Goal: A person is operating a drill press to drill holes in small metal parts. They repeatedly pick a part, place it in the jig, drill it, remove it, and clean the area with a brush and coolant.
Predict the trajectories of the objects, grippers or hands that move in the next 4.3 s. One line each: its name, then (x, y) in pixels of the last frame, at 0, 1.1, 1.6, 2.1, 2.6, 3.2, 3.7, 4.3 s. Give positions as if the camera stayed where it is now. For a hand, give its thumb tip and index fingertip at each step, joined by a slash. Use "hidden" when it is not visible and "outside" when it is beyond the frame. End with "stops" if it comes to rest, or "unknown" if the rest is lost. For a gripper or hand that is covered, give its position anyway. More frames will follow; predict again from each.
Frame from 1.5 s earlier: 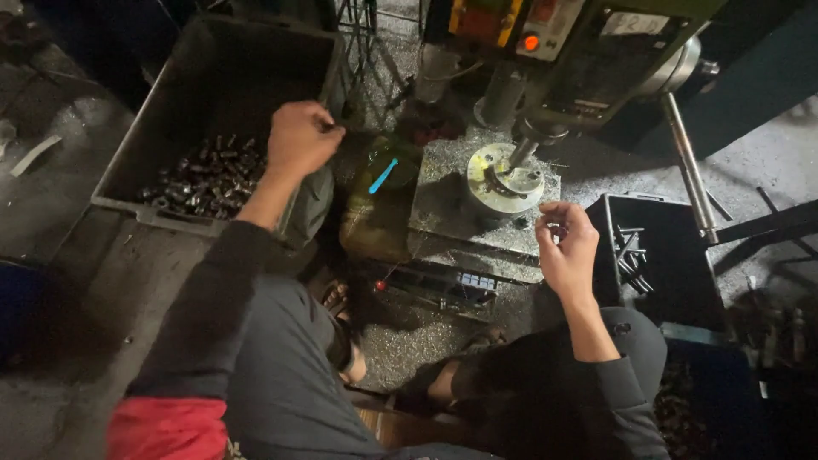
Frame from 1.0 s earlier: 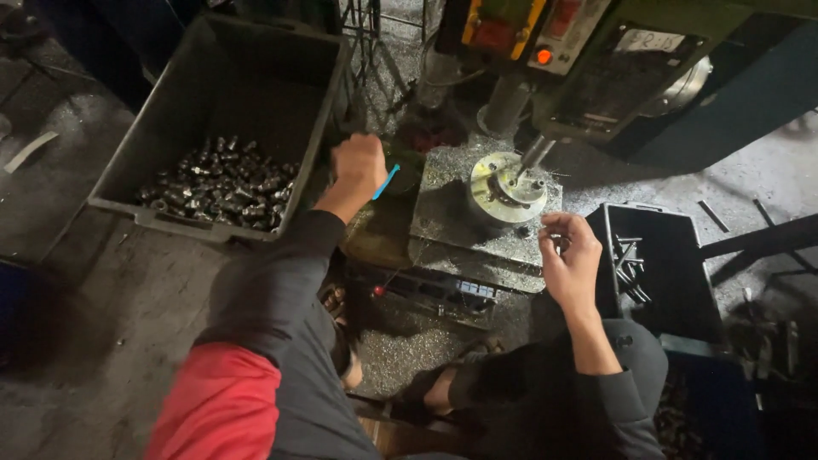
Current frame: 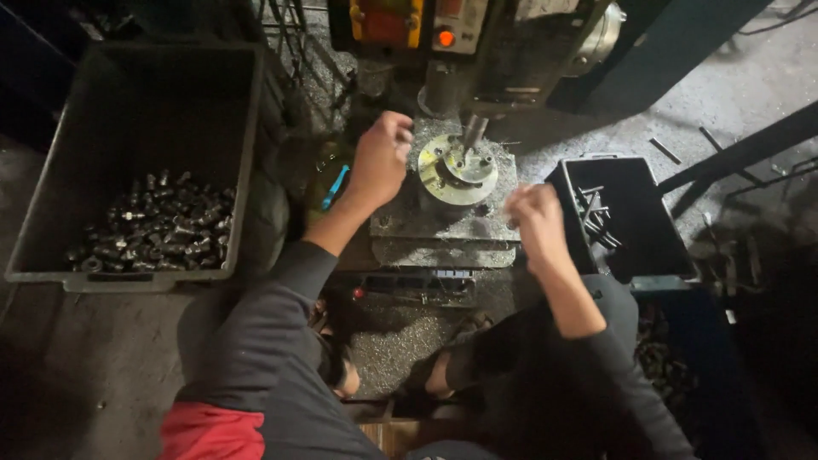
small metal part: (404, 135) hidden hidden hidden (426, 146) (439, 154) (449, 163) (441, 167)
swivelling jig clamp plate: (468, 166) (468, 166) (468, 166) (468, 166) (468, 166) (468, 166) (485, 178) (463, 180)
left hand: (404, 149)/(406, 125) (462, 170)/(455, 161) (701, 318)/(679, 251) (390, 206)/(423, 174) (437, 155)/(439, 134) (453, 168)/(450, 145) (455, 165)/(448, 159) (413, 138)/(422, 121)
right hand: (514, 204)/(518, 200) (479, 227)/(492, 215) (454, 293)/(445, 274) (447, 206)/(447, 158) (489, 169)/(497, 156) (500, 163)/(513, 141) (494, 192)/(497, 168) (461, 197)/(488, 160)

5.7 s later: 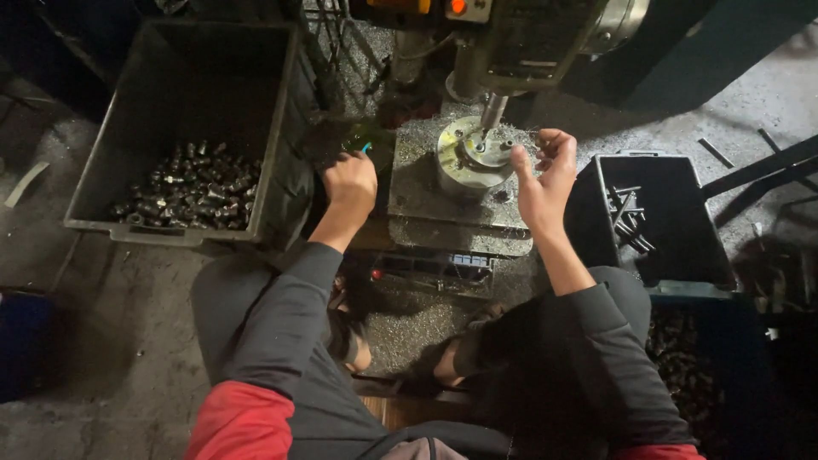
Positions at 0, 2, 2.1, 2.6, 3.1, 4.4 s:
blue toothbrush: (363, 152) (456, 168) (458, 162) (372, 146) (367, 147) (355, 161)
drill press feed lever: hidden hidden (677, 45) (628, 86) (625, 101) (589, 97)
left hand: (361, 198)/(354, 154) (439, 196)/(449, 168) (434, 212)/(448, 168) (358, 179)/(372, 149) (360, 172)/(362, 166) (188, 175)/(175, 167)
right hand: (517, 146)/(542, 136) outside outside (648, 197)/(693, 173) (667, 196)/(676, 154) (514, 212)/(506, 212)

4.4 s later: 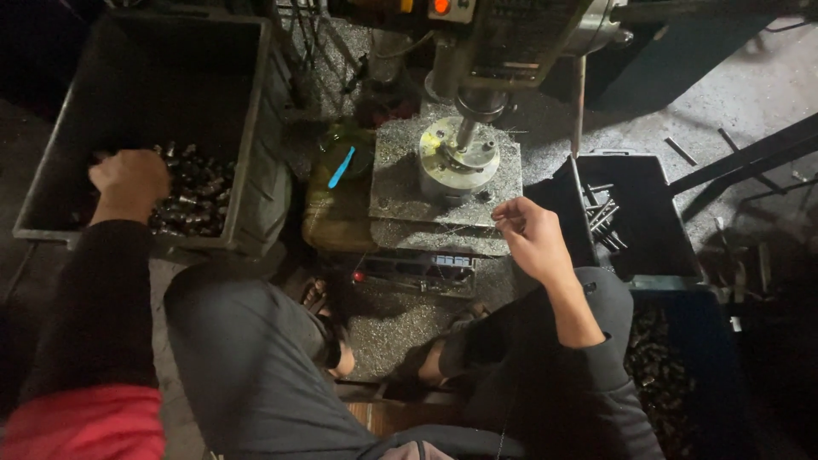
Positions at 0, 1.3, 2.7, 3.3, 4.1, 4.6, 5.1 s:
small metal part: hidden (394, 170) hidden hidden hidden (436, 137) (450, 145)
left hand: (161, 185)/(145, 177) (372, 119)/(406, 131) (410, 167)/(442, 156) (448, 153)/(458, 156) (469, 164)/(465, 151) (436, 146)/(461, 126) (466, 149)/(464, 128)
right hand: (504, 220)/(496, 220) (487, 240)/(485, 232) (483, 198)/(483, 169) (476, 243)/(482, 210) (488, 223)/(498, 196) (615, 219)/(619, 231) (653, 275)/(660, 262)

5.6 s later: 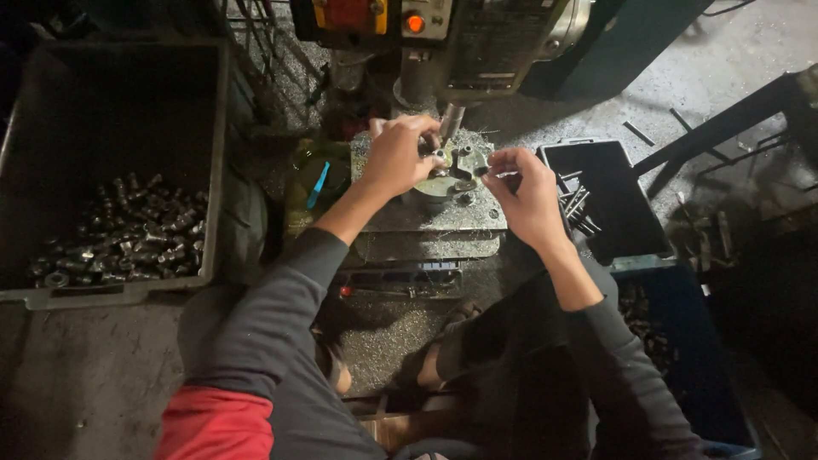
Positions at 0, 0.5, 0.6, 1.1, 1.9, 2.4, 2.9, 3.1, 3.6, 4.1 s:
swivelling jig clamp plate: (470, 166) (470, 166) (470, 166) (470, 166) (470, 166) (470, 166) (470, 166) (470, 166) (470, 166) (438, 154)
left hand: (442, 165)/(441, 137) (436, 165)/(431, 143) (431, 168)/(426, 146) (422, 165)/(419, 154) (430, 161)/(424, 132) (431, 164)/(425, 131) (373, 135)/(391, 87) (428, 142)/(437, 134) (434, 144)/(436, 130) (354, 145)/(355, 118)
right hand: (486, 178)/(493, 161) (481, 177)/(491, 162) (481, 175)/(490, 162) (478, 179)/(483, 167) (452, 238)/(462, 201) (449, 224)/(471, 196) (459, 212)/(475, 184) (475, 216)/(467, 201) (499, 177)/(500, 161) (440, 171)/(474, 145)

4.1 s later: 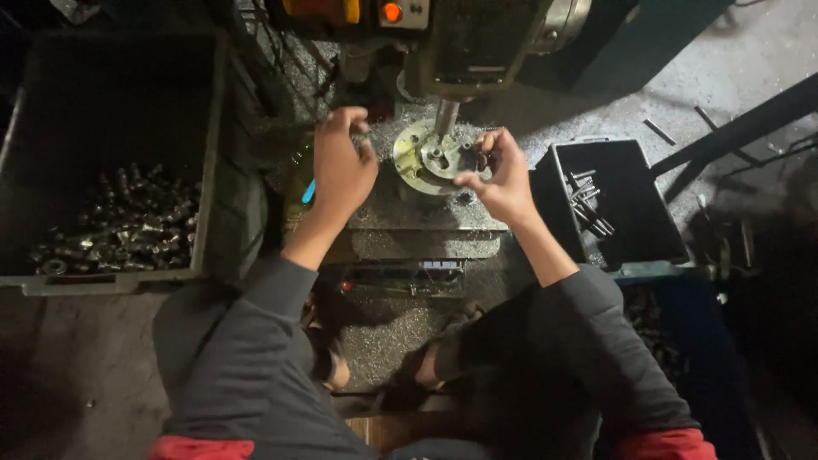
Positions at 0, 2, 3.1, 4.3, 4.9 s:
blue toothbrush: (309, 190) (416, 162) (323, 159) (319, 167) (319, 167)
drill press feed lever: hidden hidden (588, 103) (517, 76) (517, 76)
left hand: (364, 147)/(365, 120) (412, 192)/(414, 161) (326, 193)/(301, 150) (159, 154)/(160, 151) (192, 87)/(206, 72)

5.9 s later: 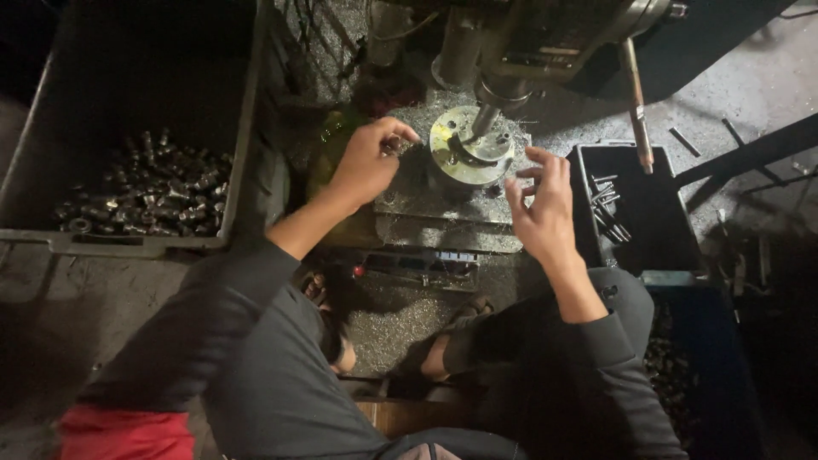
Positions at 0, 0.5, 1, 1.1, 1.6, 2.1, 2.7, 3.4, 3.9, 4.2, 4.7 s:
small metal part: (391, 146) hidden hidden hidden hidden hidden hidden hidden hidden hidden (481, 143)
swivelling jig clamp plate: (483, 146) (483, 146) (483, 146) (483, 146) (483, 146) (483, 146) (496, 162) (517, 166) stops
left hand: (387, 165)/(416, 144) (389, 168)/(434, 146) (395, 168)/(448, 151) (397, 169)/(452, 154) (398, 138)/(420, 103) (439, 152)/(467, 101) (466, 167)/(468, 142) (478, 168)/(466, 156) (615, 307)/(655, 282) (402, 225)/(425, 153) (475, 164)/(482, 89)
right hand: (509, 181)/(525, 152) (522, 188)/(554, 165) (502, 189)/(509, 172) (499, 192)/(509, 171) (484, 201)/(487, 156) (501, 233)/(501, 201) (483, 223)/(511, 194) (504, 224)/(509, 198) (470, 246)/(464, 231) (472, 206)/(477, 155) (545, 159)/(565, 140)

